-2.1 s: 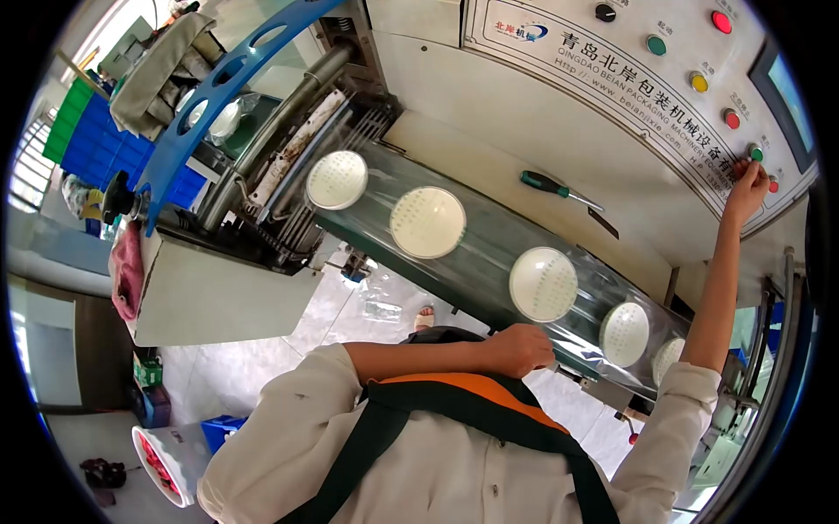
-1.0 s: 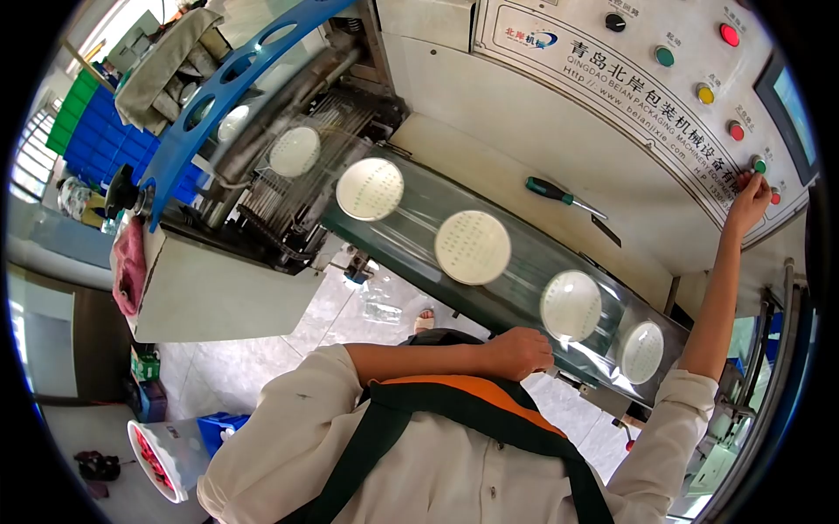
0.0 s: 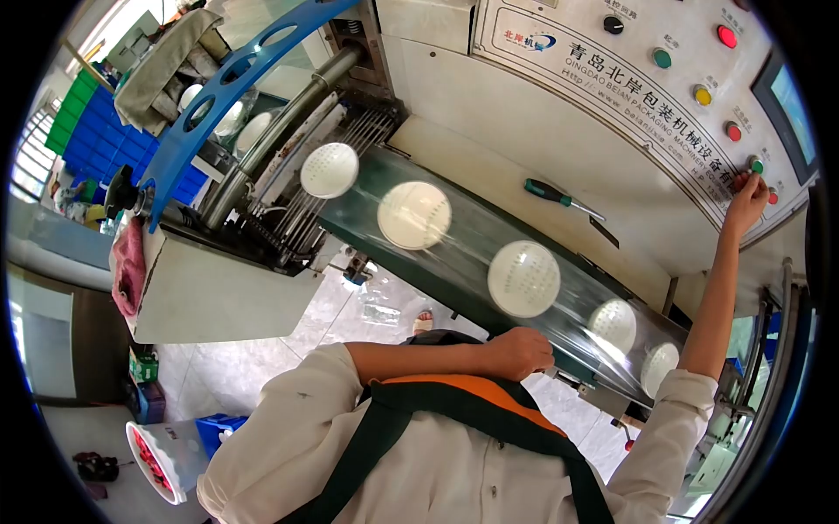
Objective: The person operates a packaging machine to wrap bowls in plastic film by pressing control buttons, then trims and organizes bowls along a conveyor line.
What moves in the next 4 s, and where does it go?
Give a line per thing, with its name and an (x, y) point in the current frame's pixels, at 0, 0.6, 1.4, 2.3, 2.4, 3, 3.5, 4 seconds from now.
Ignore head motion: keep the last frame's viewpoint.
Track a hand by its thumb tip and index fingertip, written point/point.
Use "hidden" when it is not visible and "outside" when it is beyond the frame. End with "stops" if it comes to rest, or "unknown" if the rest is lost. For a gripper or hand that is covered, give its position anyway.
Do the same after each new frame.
white bowl: hidden hidden (673, 420) (593, 329) (576, 310) (494, 277) stops
white bowl: hidden hidden (652, 402) (652, 402) (652, 402) (592, 343) (503, 284) (503, 284)
white bowl: hidden hidden hidden (687, 410) (687, 410) (687, 410) (605, 344) (532, 297)
left hand: (540, 368)/(532, 367) (501, 396)/(507, 393) (494, 508)/(502, 507) (601, 360)/(631, 326) (582, 344)/(611, 306) (554, 350)/(594, 292) (589, 357)/(623, 317) (606, 366)/(636, 333)
right hand: (754, 174)/(752, 176) (509, 365)/(511, 335) (505, 512)/(520, 488) (520, 481)/(527, 466) (521, 477)/(527, 463) (519, 472)/(527, 458) (516, 479)/(525, 465) (514, 483)/(520, 470)

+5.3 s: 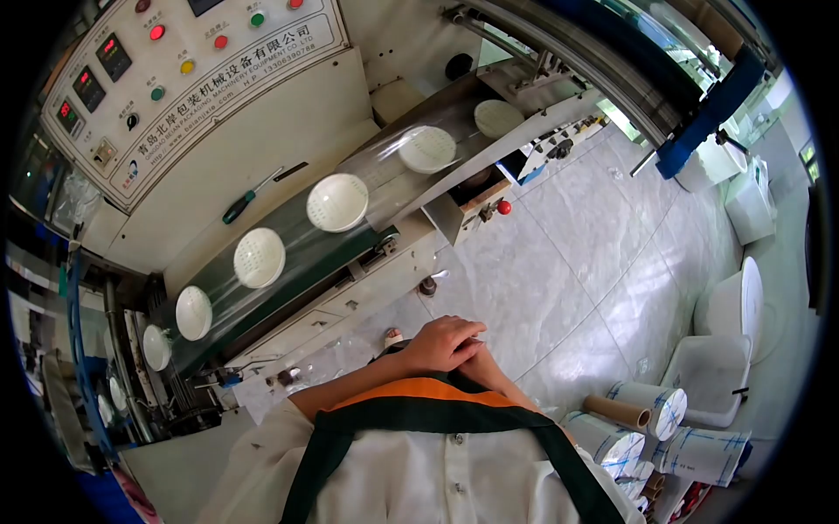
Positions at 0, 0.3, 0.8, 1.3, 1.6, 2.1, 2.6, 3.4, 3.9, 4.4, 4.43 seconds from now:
left hand: (476, 346)/(483, 330) (475, 347)/(481, 334) (479, 347)/(482, 335) (480, 344)/(477, 334) (476, 345)/(470, 337) (473, 350)/(466, 341) (475, 349)/(470, 341) (479, 343)/(470, 339) (478, 341)/(471, 334) stops
right hand: (447, 354)/(444, 342) (446, 355)/(444, 343) (447, 354)/(444, 341) (454, 347)/(451, 333) (459, 349)/(456, 335) (456, 353)/(452, 340) (453, 356)/(448, 345) (452, 350)/(446, 340) (456, 351)/(449, 342) (440, 349)/(431, 341) (436, 349)/(427, 342)

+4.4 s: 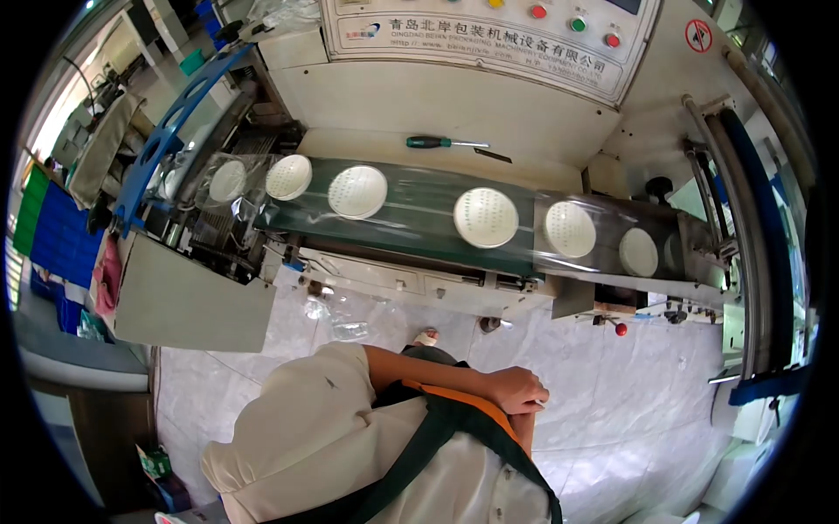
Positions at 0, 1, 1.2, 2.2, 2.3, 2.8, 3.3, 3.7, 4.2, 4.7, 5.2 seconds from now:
left hand: (532, 410)/(535, 402) (328, 376)/(338, 386) (365, 380)/(372, 387) (385, 344)/(382, 350) stops
right hand: (504, 394)/(502, 383) (617, 44)/(615, 47) stops

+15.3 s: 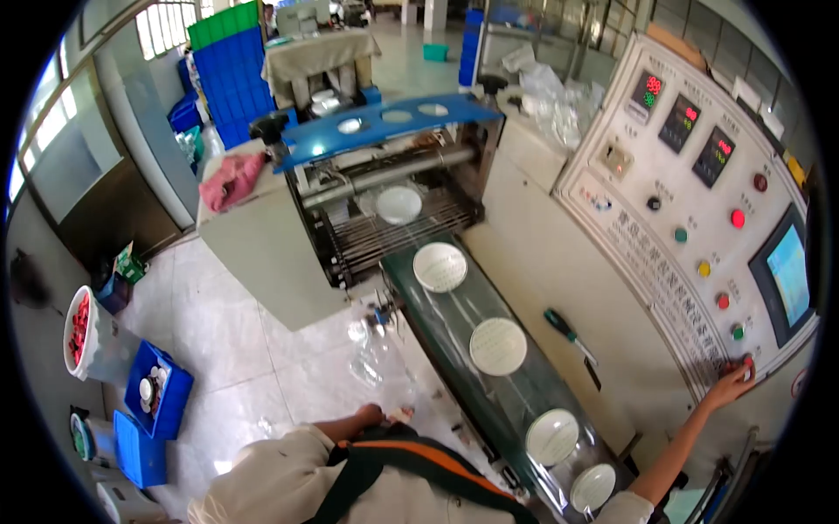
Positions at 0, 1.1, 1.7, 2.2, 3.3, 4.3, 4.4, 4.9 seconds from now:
left hand: (384, 421)/(379, 419) (399, 412)/(392, 413) (417, 437)/(412, 432) outside outside unknown
right hand: (746, 364)/(749, 363) (492, 436)/(484, 432) outside/(443, 523) outside unknown

